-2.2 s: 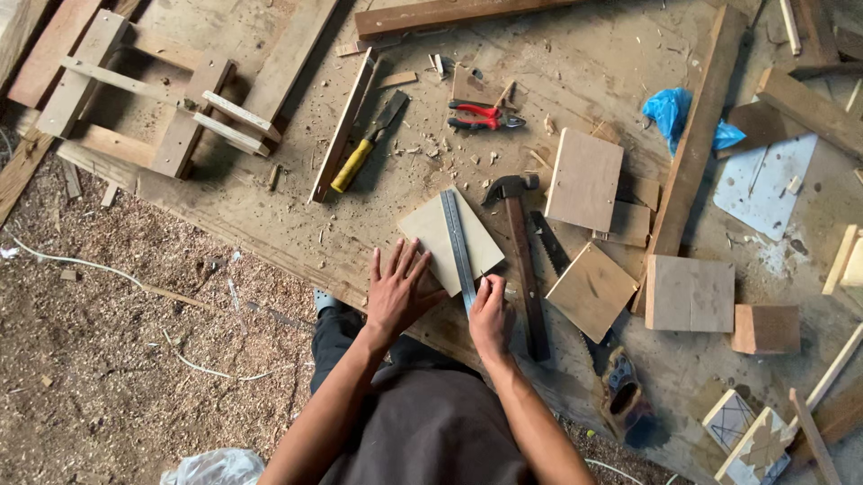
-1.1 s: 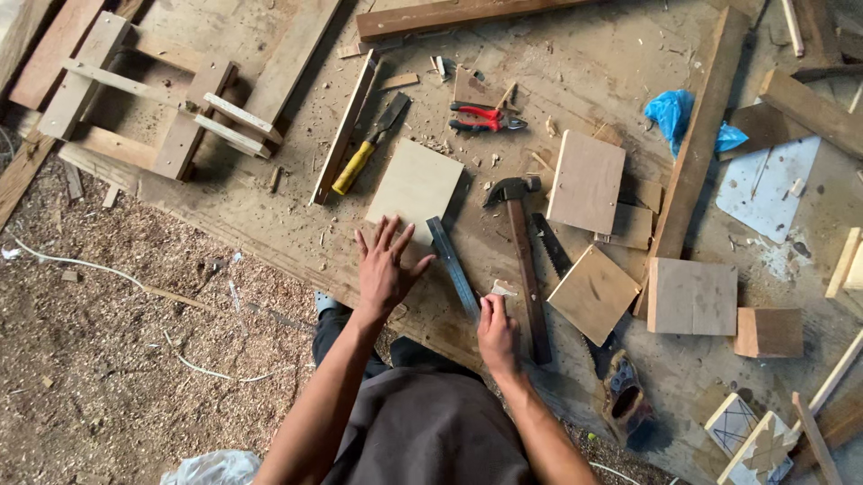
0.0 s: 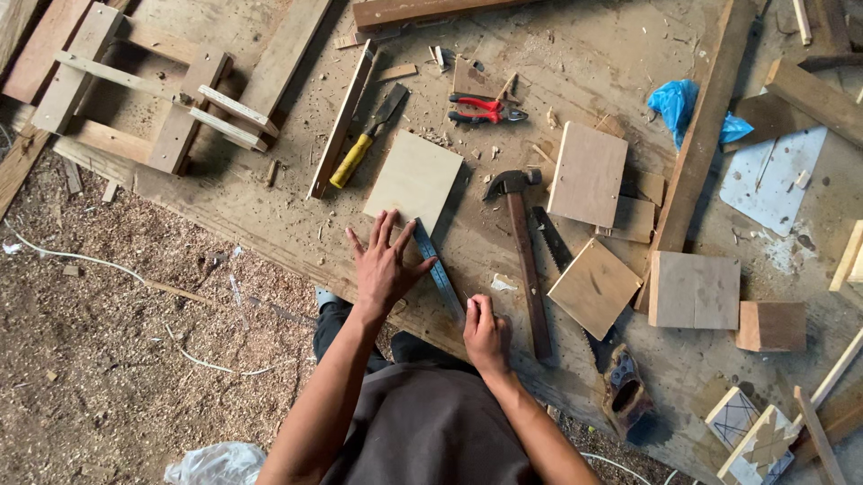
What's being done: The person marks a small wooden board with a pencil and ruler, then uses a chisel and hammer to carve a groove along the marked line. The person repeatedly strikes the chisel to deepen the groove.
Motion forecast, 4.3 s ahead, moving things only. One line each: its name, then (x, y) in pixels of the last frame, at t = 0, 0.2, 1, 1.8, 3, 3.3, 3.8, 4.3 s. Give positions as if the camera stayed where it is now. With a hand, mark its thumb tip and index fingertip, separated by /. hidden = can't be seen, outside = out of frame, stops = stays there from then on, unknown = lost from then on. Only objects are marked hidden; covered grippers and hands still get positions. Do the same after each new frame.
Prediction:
thin metal marking nail: hidden hidden (475, 312) hidden (455, 274) (443, 246) (441, 245) (437, 225)
right hand: (469, 301)/(472, 300) (472, 303)/(475, 301) (474, 314)/(480, 310) (451, 310)/(456, 310) (456, 277)/(459, 273) (446, 249)/(445, 242) (445, 250)/(445, 244) (437, 228)/(437, 222)

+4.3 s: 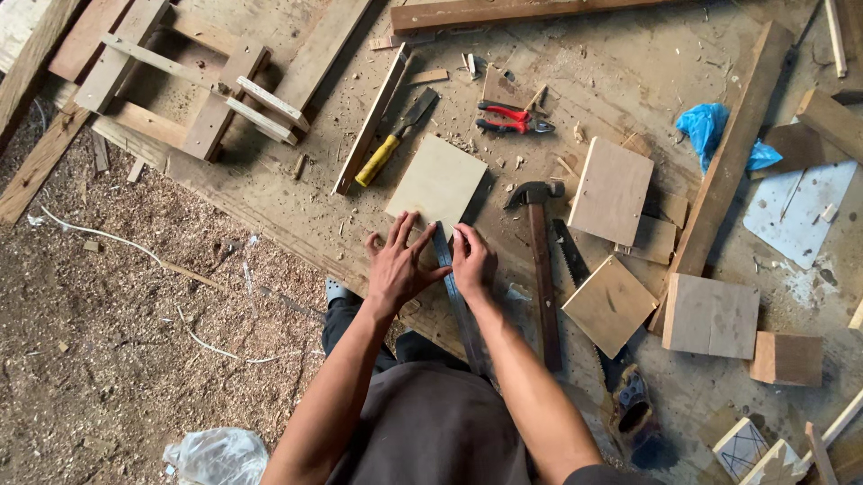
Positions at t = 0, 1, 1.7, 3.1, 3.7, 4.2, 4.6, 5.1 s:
pale square wooden board: (436, 187) (436, 187) (436, 187) (440, 207) (443, 244) stops
steel ruler: (458, 298) (456, 298) (457, 300) (505, 278) (507, 279) (500, 279) (490, 281) (486, 287)
thin metal marking nail: (457, 230) (448, 229) (455, 253) (518, 262) (515, 260) (511, 265) (501, 269) (494, 275)
left hand: (449, 274)/(433, 224) (449, 274)/(433, 224) (450, 273)/(432, 224) (457, 264)/(402, 213) (448, 293)/(399, 244) (453, 295)/(443, 250) (459, 274)/(446, 228) (462, 258)/(450, 214)
right hand: (457, 233)/(457, 227) (451, 229)/(451, 223) (459, 254)/(459, 247) (521, 266)/(521, 268) (519, 265)/(520, 269) (513, 269)/(513, 271) (505, 272)/(506, 273) (499, 274)/(500, 277)

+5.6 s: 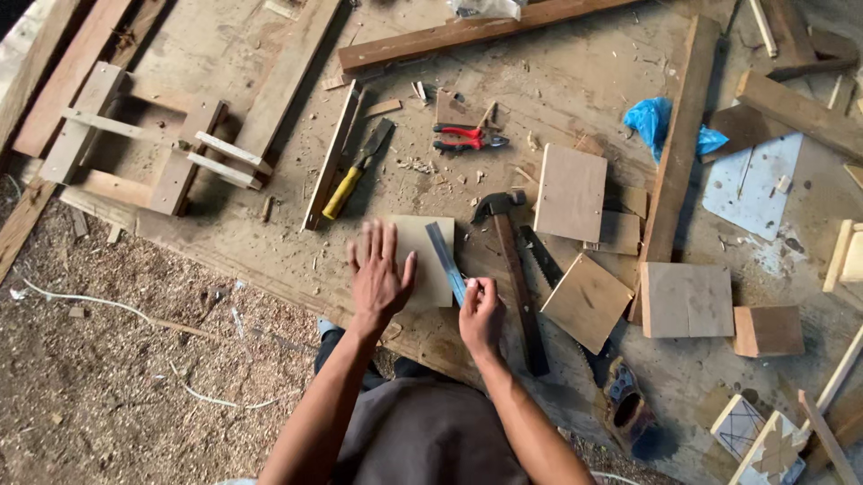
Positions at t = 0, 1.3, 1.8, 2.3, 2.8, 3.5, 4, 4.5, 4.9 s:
steel ruler: (460, 291) (380, 278) (375, 275) (372, 271) (366, 269) (377, 221) stops
yellow-handled chisel: (357, 168) (357, 168) (357, 168) (357, 168) (357, 168) (359, 163) (401, 246) (500, 274) (540, 265)
left hand: (414, 247)/(387, 221) (400, 246)/(390, 225) (396, 252)/(412, 210) (372, 270)/(413, 209) (366, 270)/(413, 207) (350, 189)/(329, 176) (400, 251)/(399, 251) (440, 304)/(417, 242) (458, 309)/(413, 246)
right hand: (473, 281)/(474, 284) (431, 304)/(427, 281) (429, 301)/(425, 275) (427, 300)/(423, 272) (426, 300)/(421, 272) (462, 272)/(472, 259) (449, 265)/(440, 261) (523, 285)/(521, 293) (564, 264)/(564, 264)

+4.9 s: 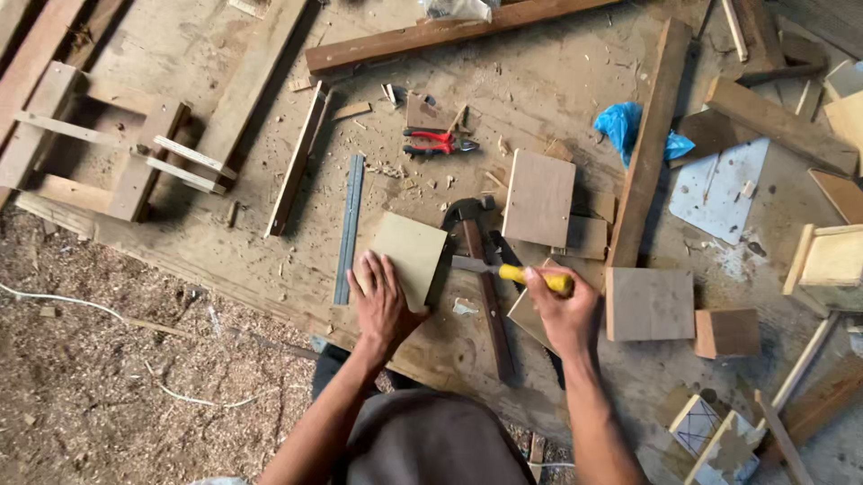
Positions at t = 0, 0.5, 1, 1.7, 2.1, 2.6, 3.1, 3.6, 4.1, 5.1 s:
pale square wooden board: (403, 259) (398, 255) (414, 310) (407, 293) (394, 285) stops
yellow-handled chisel: (510, 272) (507, 262) (474, 289) (468, 296) (463, 303) (452, 314) (447, 300) (442, 305) (440, 302) (445, 275)
left hand: (431, 315)/(386, 252) (448, 281)/(383, 242) (431, 359)/(412, 300) (401, 334)/(380, 256) (422, 294)/(370, 262) (401, 297)/(359, 251) (406, 295)/(360, 252) (407, 294)/(361, 250) (408, 294)/(361, 249) (491, 302)/(470, 295)
right hand: (531, 272)/(533, 272) (542, 256)/(537, 257) (492, 290)/(494, 284) (483, 301)/(484, 289) (468, 320)/(477, 300) (456, 339)/(468, 318) (454, 325)/(465, 305) (445, 333)/(458, 313) (440, 328)/(453, 310) (487, 288)/(497, 265)

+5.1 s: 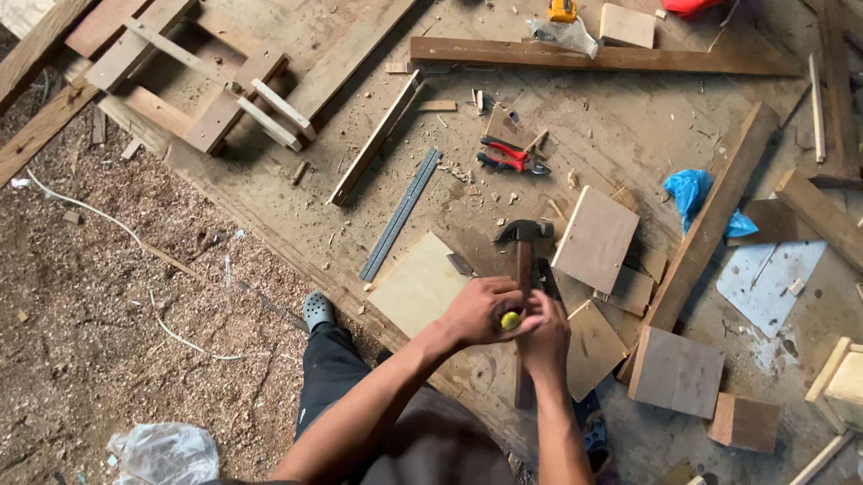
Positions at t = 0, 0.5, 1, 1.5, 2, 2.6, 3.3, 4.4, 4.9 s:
yellow-handled chisel: (481, 288) (471, 280) (471, 274) (467, 272) (464, 272) (466, 269) (464, 276) (446, 235) (460, 229)
claw hammer: (525, 286) (526, 289) (578, 339) (556, 377) (569, 392) (561, 392) (556, 367) (508, 315) (504, 316)
left hand: (537, 322)/(516, 311) (518, 293)/(503, 302) (514, 279)/(493, 292) (513, 281)/(499, 287) (511, 269)/(495, 281) (511, 272)/(496, 282) (508, 285)/(493, 296) (475, 208)/(458, 238) (492, 204)/(480, 232)
right hand: (519, 311)/(534, 292) (526, 282)/(530, 278) (568, 341)/(566, 351) (544, 382)/(559, 385) (558, 391)/(567, 403) (539, 391)/(549, 390) (547, 378)/(556, 386) (494, 312)/(499, 324) (492, 316)/(494, 321)

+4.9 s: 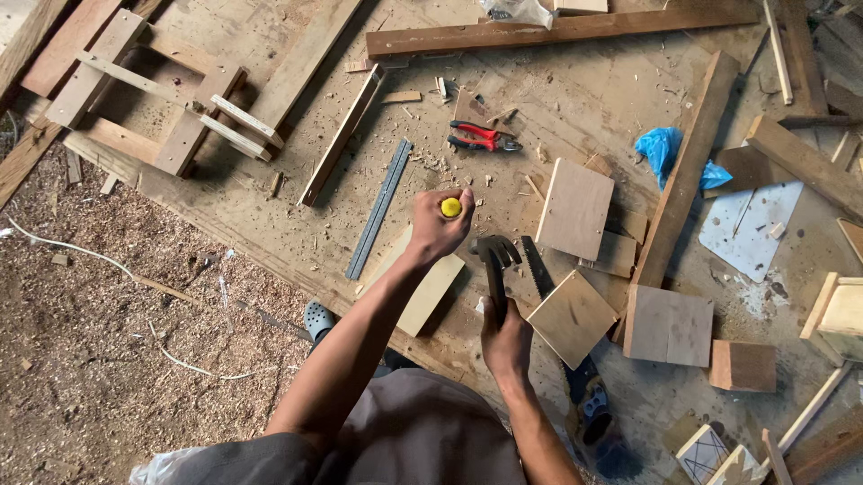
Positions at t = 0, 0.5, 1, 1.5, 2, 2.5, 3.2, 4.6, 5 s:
yellow-handled chisel: (445, 220) (449, 219) (449, 218) (447, 215) (443, 214) (444, 216) (442, 215) (453, 296) (421, 213)
claw hammer: (499, 299) (503, 299) (506, 298) (560, 268) (561, 237) (565, 230) (535, 246) (530, 285) (503, 293)
left hand: (472, 190)/(465, 220) (475, 188)/(467, 218) (476, 188)/(469, 218) (472, 186)/(462, 214) (466, 191)/(458, 214) (468, 192)/(457, 214) (469, 200)/(458, 215) (482, 308)/(471, 318) (442, 185)/(429, 216)
right hand: (488, 301)/(491, 305) (493, 301)/(495, 308) (496, 302)/(498, 310) (546, 265)/(551, 274) (538, 237)/(549, 229) (548, 229)/(560, 227) (515, 244)/(533, 232) (515, 284)/(523, 292) (489, 288)/(495, 294)

